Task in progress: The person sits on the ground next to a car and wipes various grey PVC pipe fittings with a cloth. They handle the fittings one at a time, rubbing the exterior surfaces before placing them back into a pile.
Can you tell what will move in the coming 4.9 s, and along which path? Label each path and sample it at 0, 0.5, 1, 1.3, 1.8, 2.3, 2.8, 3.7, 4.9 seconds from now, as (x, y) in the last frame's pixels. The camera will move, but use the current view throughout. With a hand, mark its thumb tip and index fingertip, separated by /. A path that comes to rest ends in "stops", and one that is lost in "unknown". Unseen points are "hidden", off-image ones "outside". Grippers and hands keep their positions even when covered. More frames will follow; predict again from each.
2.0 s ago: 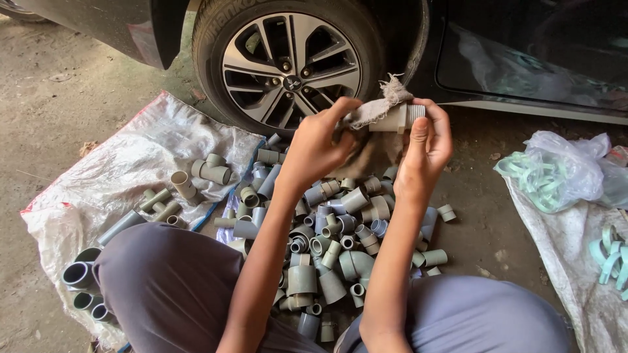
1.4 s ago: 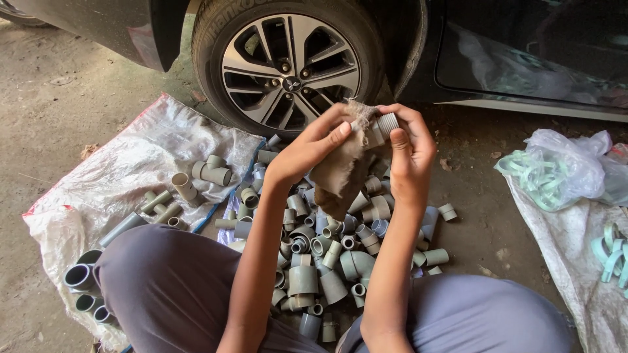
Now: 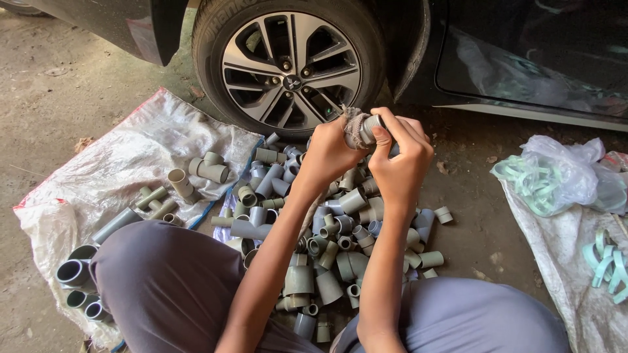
grey-brown cloth rag: (351, 132) (352, 130) (320, 193) (328, 187) (331, 185) (339, 183) (333, 189) (318, 182) (309, 208)
grey threaded PVC adapter: (367, 129) (372, 131) (361, 135) (366, 127) (371, 135) (371, 139) (366, 137) (347, 133) (362, 138)
left hand: (373, 147)/(355, 139) (360, 139)/(349, 133) (373, 153)/(355, 146) (374, 153)/(358, 136) (390, 154)/(379, 114) (358, 123)/(374, 142) (345, 102)/(375, 127) (324, 98)/(357, 128) (341, 112)/(347, 140)
right hand: (373, 122)/(374, 107) (366, 116)/(379, 120) (364, 137)/(363, 118) (360, 129)/(367, 108) (379, 117)/(385, 128) (378, 139)/(374, 116) (362, 124)/(377, 127) (360, 129)/(357, 114) (366, 115)/(372, 127)

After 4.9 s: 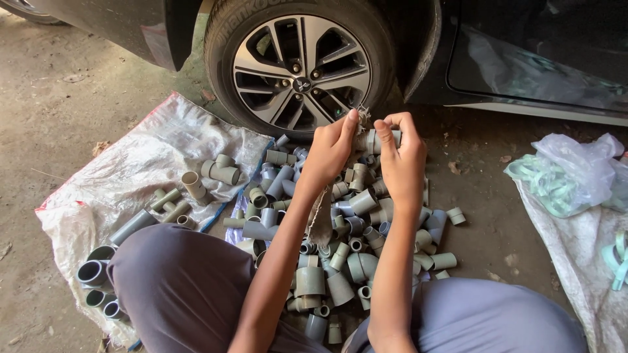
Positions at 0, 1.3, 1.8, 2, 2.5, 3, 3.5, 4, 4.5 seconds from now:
grey-brown cloth rag: (322, 211) (331, 208) (325, 200) (321, 202) (324, 199) (324, 200) (328, 200) (330, 200) (333, 195)
grey threaded PVC adapter: (375, 141) (368, 133) (362, 127) stops
left hand: (353, 115)/(359, 142) (342, 109)/(347, 127) (332, 102)/(338, 122) (335, 102)/(341, 123) (334, 101)/(337, 125) (340, 103)/(339, 129) (338, 103)/(341, 127) (326, 105)/(338, 119) (333, 103)/(343, 114)
right hand: (379, 119)/(385, 130) (375, 121)/(379, 140) (356, 129)/(368, 116) (360, 122)/(368, 138) (367, 124)/(370, 140) (375, 121)/(374, 146) (368, 122)/(372, 149) (356, 130)/(371, 120) (361, 133)/(373, 108)

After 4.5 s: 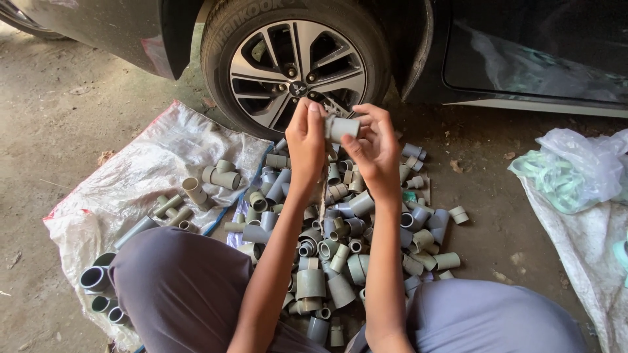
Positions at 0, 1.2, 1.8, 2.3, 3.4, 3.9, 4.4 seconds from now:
grey-brown cloth rag: (320, 196) (313, 199) (312, 202) (316, 202) (317, 204) (314, 208) (316, 203)
left hand: (315, 105)/(327, 116) (311, 117)/(319, 125) (318, 118)/(325, 129) (320, 119)/(328, 128) (321, 121)/(334, 131) (314, 116)/(324, 126) (321, 126)/(332, 133)
right hand: (342, 134)/(355, 109) (333, 149)/(343, 115) (340, 135)/(349, 118) (339, 135)/(346, 118) (349, 132)/(355, 125) (333, 142)/(347, 122) (339, 141)/(352, 123)

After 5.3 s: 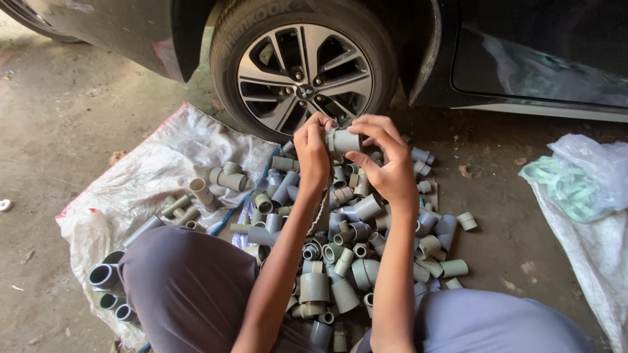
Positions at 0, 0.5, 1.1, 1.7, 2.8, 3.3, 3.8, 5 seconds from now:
grey-brown cloth rag: (319, 208) (315, 206) (312, 203) (313, 204) (310, 138) (308, 136) (325, 125) (330, 172)
grey threaded PVC adapter: (342, 141) (342, 143) (340, 147) (341, 145) (367, 131) (345, 133) (354, 131) (360, 121)
left hand: (323, 127)/(335, 134) (318, 131)/(330, 134) (315, 137)/(326, 140) (315, 130)/(325, 135) (303, 121)/(315, 120) (292, 115)/(304, 115) (320, 107)/(318, 97) (341, 117)/(347, 132)
right hand: (344, 150)/(350, 128) (353, 132)/(350, 130) (341, 145)/(342, 132) (336, 154)/(346, 130) (352, 147)/(403, 113) (329, 140)/(363, 114) (344, 137)/(360, 106) (363, 131)/(369, 107)

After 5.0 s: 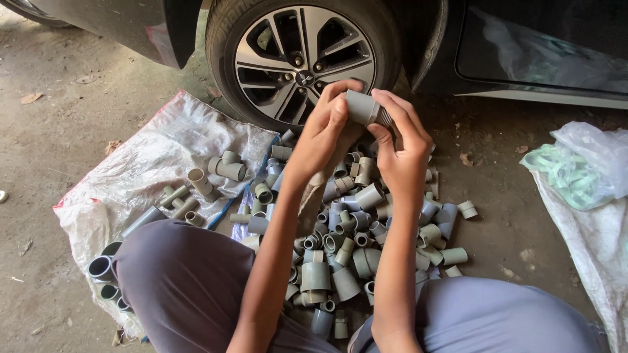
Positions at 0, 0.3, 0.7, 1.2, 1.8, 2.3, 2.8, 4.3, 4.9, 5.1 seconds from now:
grey-brown cloth rag: (334, 162) (330, 151) (319, 149) (310, 133) (309, 134) (302, 134) (307, 134) (303, 136) (296, 132) (303, 137)
grey threaded PVC adapter: (366, 109) (342, 117) (332, 120) (319, 123) (317, 122) (315, 120) (320, 126) (312, 127) stops
left hand: (346, 104)/(352, 120) (305, 91)/(341, 89) (281, 98)/(329, 90) (268, 90)/(317, 85) (275, 86)/(322, 95) (267, 85)/(316, 104) (282, 79)/(328, 102) (268, 76)/(313, 96) (264, 82)/(310, 96) (272, 78)/(315, 100)
right hand: (369, 119)/(375, 93) (349, 120)/(348, 101) (333, 128)/(337, 104) (331, 128)/(326, 144) (329, 128)/(329, 150) (320, 136)/(314, 144) (312, 142)/(331, 150) (331, 127)/(306, 147) (313, 138)/(311, 138) (326, 128)/(300, 145)

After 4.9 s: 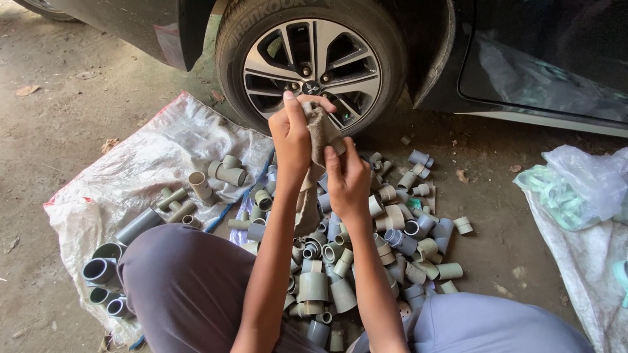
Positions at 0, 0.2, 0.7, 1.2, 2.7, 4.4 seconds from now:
grey-brown cloth rag: (318, 145) (325, 150) (333, 152) (333, 161) (351, 163) hidden
grey threaded PVC adapter: (332, 137) (332, 138) (340, 142) (437, 115) (303, 105) (157, 232)
left hand: (290, 94)/(333, 110) (299, 91)/(339, 115) (305, 97)/(340, 118) (304, 94)/(338, 115) (334, 126)/(339, 163) unknown
right hand: (331, 150)/(327, 150) (343, 141)/(316, 157) (351, 140)/(326, 149) (456, 131)/(417, 135) (292, 140)/(288, 143) (180, 229)/(174, 213)

